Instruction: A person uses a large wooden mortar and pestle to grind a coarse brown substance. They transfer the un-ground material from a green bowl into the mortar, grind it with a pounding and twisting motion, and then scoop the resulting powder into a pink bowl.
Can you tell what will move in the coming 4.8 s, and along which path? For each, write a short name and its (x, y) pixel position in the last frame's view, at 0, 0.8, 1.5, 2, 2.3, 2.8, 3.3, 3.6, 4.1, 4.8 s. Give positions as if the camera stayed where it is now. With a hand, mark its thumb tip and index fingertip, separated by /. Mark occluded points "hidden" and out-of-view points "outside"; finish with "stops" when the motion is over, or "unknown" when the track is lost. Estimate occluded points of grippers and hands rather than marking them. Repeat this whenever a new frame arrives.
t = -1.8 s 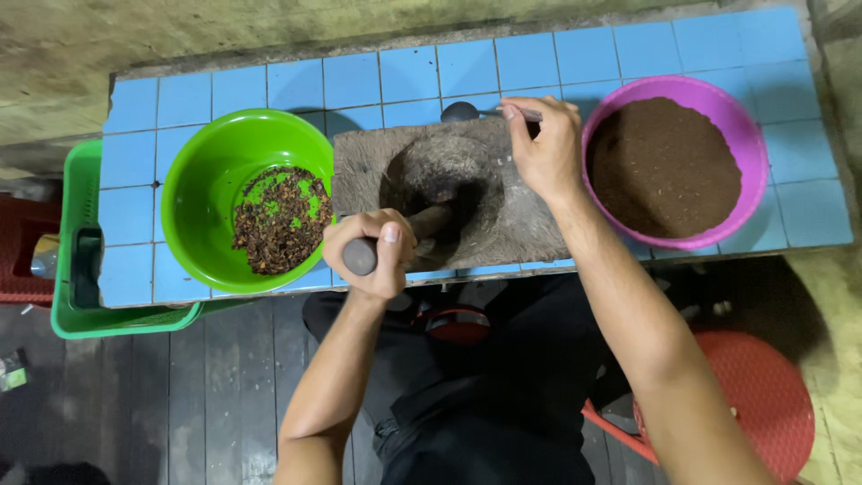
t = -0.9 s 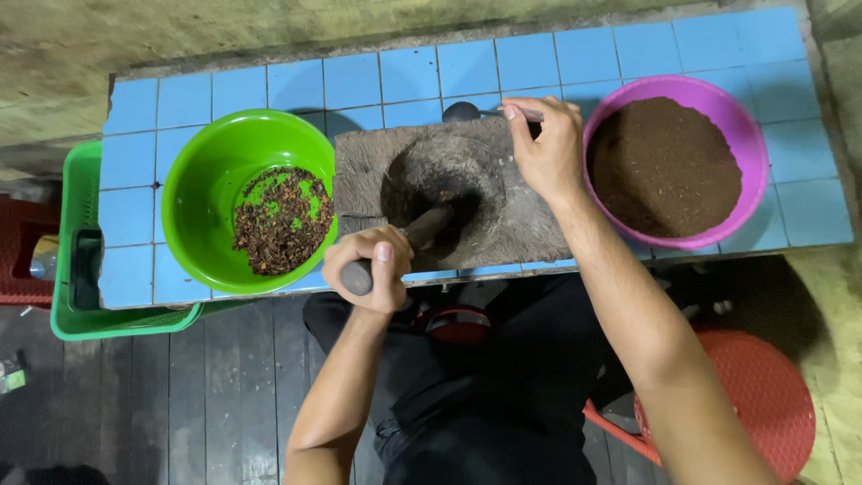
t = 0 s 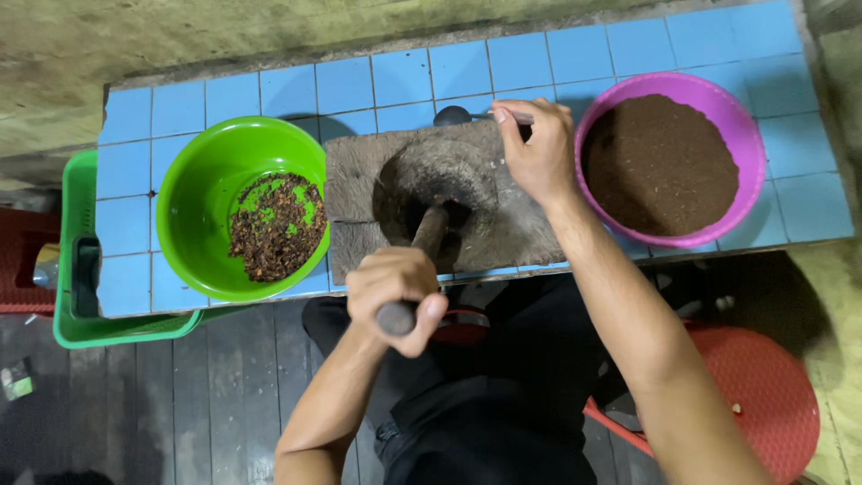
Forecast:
dark wooden pestle: (424, 244) (415, 218) (405, 220) (380, 231) (404, 219) (382, 239) (408, 222) (379, 238) (397, 217) (380, 225)
left hand: (445, 298)/(423, 309) (413, 242)/(402, 258) (418, 197)/(407, 230) (356, 254)/(365, 280) (408, 200)/(394, 237) (346, 253)/(350, 279) (396, 220)/(389, 249) (331, 229)/(348, 258) (405, 188)/(393, 226) (359, 217)/(349, 253)

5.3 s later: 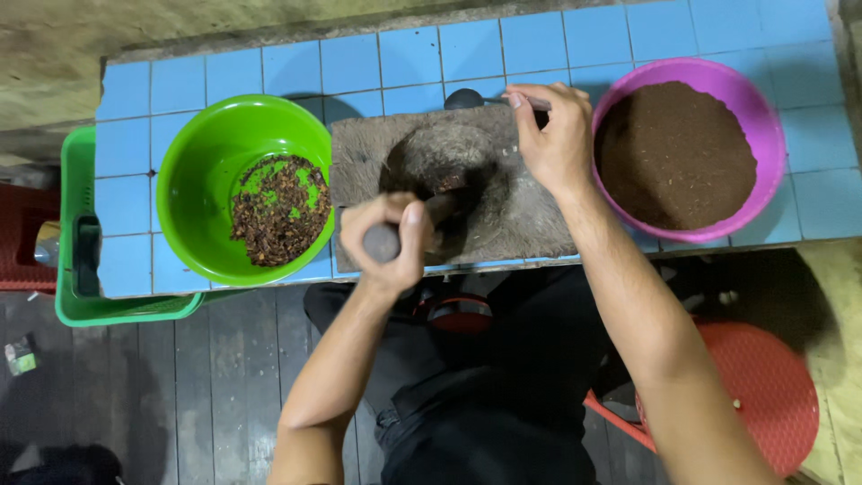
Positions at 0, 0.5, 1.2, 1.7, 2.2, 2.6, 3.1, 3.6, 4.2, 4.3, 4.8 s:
dark wooden pestle: (424, 216) (384, 218) (387, 238) (413, 222) (324, 222) (329, 215) (332, 216) (341, 216) (341, 217) (338, 218) (332, 219)
metal spoon: (496, 100) (496, 101) (496, 100) (494, 101) (481, 159) (473, 197) (471, 197) (478, 204) (463, 176) (462, 185) (480, 185)
left hand: (415, 202)/(405, 239) (333, 222)/(352, 258) (349, 231)/(361, 266) (394, 208)/(388, 238) (210, 225)/(238, 249) (201, 223)/(226, 246) (202, 227)/(228, 248) (205, 232)/(230, 254) (208, 238)/(233, 258) (207, 240)/(234, 259) (191, 262)/(232, 264)
right hand: (514, 94)/(504, 91) (513, 95)/(505, 93) (513, 96)/(504, 94) (513, 95)/(505, 90) (506, 164)/(493, 160) (490, 203)/(478, 197) (490, 216)/(477, 211) (487, 231)/(477, 221) (481, 183)/(469, 181) (477, 192)/(468, 191) (496, 192)/(498, 194)

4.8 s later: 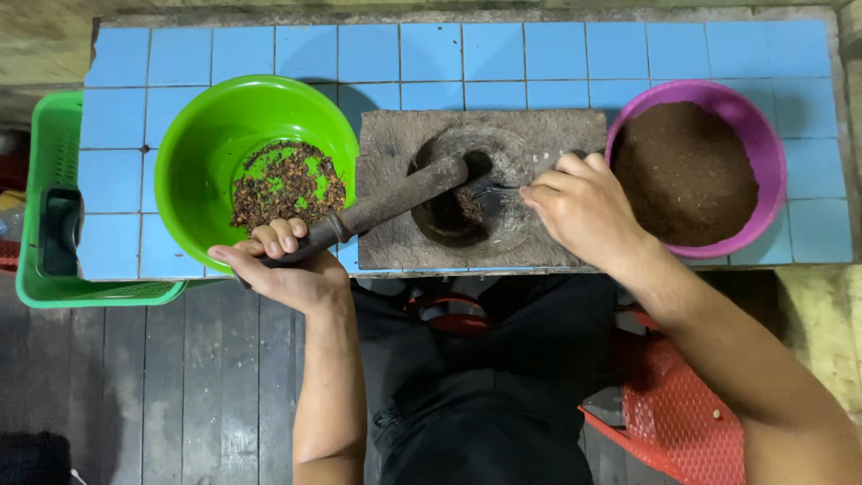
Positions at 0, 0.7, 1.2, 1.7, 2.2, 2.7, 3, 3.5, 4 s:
metal spoon: (510, 190) (500, 183) (504, 190) (515, 211) (505, 190) (503, 203) (515, 175) (511, 188) (544, 188)
right hand: (527, 198)/(528, 200) (524, 196)/(525, 199) (531, 197)/(529, 198) (531, 213)/(542, 219) (528, 201)/(528, 203) (527, 208)/(530, 208) (534, 194)/(539, 193) (535, 201)/(535, 199) (565, 187)/(564, 191)

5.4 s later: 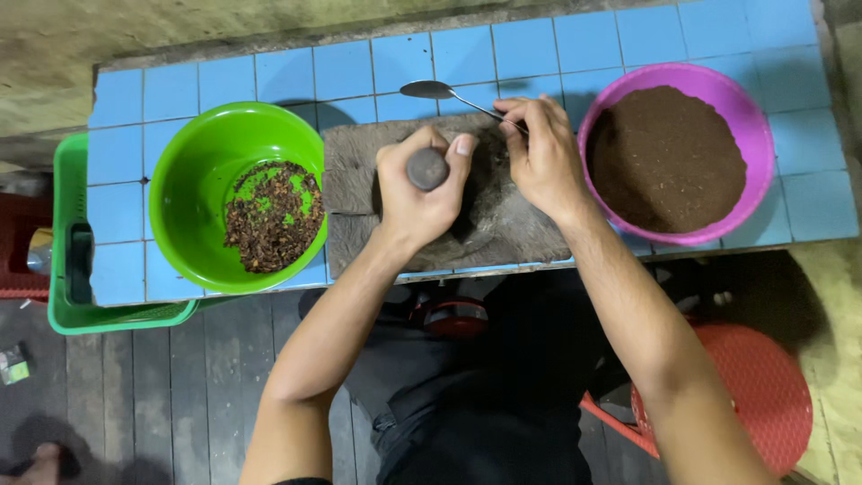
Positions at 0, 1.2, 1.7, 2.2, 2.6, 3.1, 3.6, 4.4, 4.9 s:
dark wooden pestle: (428, 172) (388, 224) (418, 202) (383, 226) (420, 222) (380, 240) (427, 227) (399, 210) (392, 234)
left hand: (462, 131)/(448, 168) (388, 188)/(395, 231) (448, 165)/(433, 199) (375, 193)/(383, 234) (460, 196)/(440, 221) (357, 235)/(370, 268) (473, 256)/(453, 271) (421, 220)/(403, 244) (377, 232)/(382, 264)
right hand: (501, 121)/(507, 121) (506, 118)/(492, 109) stops

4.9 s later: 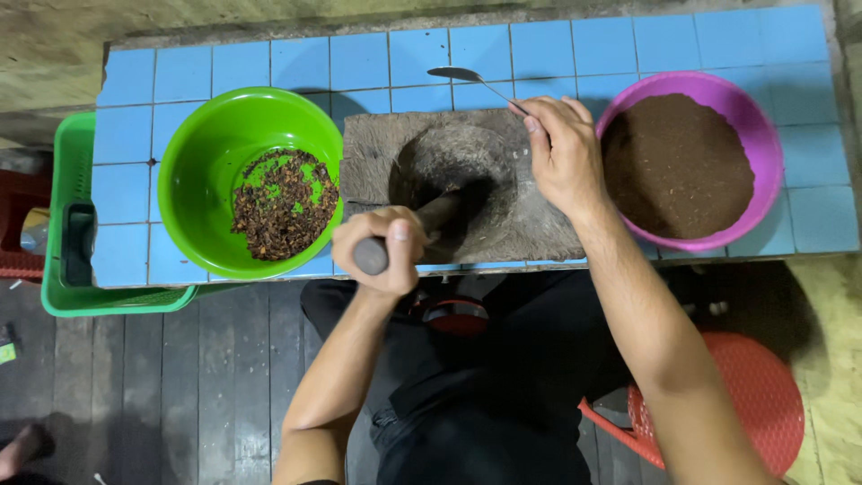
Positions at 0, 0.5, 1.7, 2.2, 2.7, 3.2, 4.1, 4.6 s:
dark wooden pestle: (422, 224) (453, 229) (421, 227) (413, 210) (409, 227) (423, 213) (439, 220) (398, 237)
left hand: (409, 221)/(409, 253) (479, 255)/(462, 278) (415, 221)/(414, 255) (402, 200)/(401, 238) (381, 209)/(391, 251) (430, 192)/(423, 234) (454, 240)/(447, 269) (362, 246)/(373, 275)

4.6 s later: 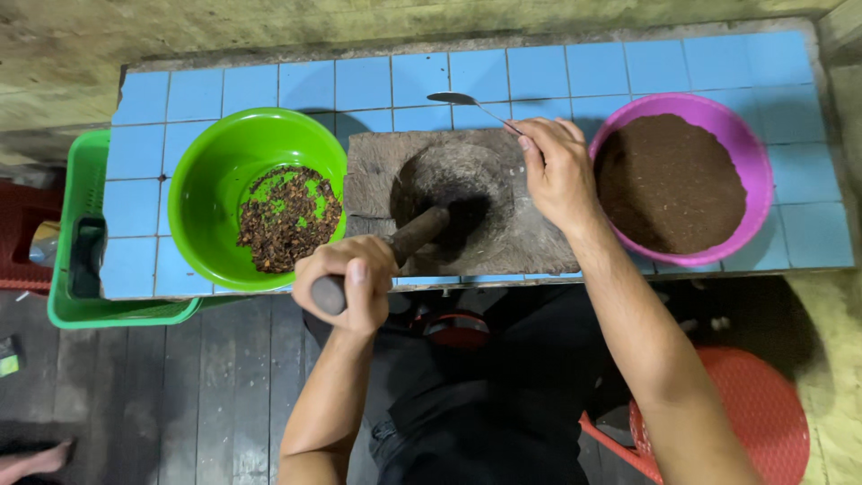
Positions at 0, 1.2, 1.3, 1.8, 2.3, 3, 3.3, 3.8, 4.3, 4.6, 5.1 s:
dark wooden pestle: (397, 248) (445, 236) (446, 238) (402, 239) (443, 231) (406, 243) (442, 229) (421, 249) (439, 241) (432, 240) (416, 229)
left hand: (364, 256)/(373, 285) (460, 255)/(452, 278) (461, 264)/(453, 288) (358, 229)/(369, 260) (453, 244)/(446, 272) (385, 281)/(387, 306) (453, 226)/(443, 258) (423, 251)/(418, 283) (468, 211)/(453, 246) (434, 237)/(428, 269) (444, 206)/(433, 238)

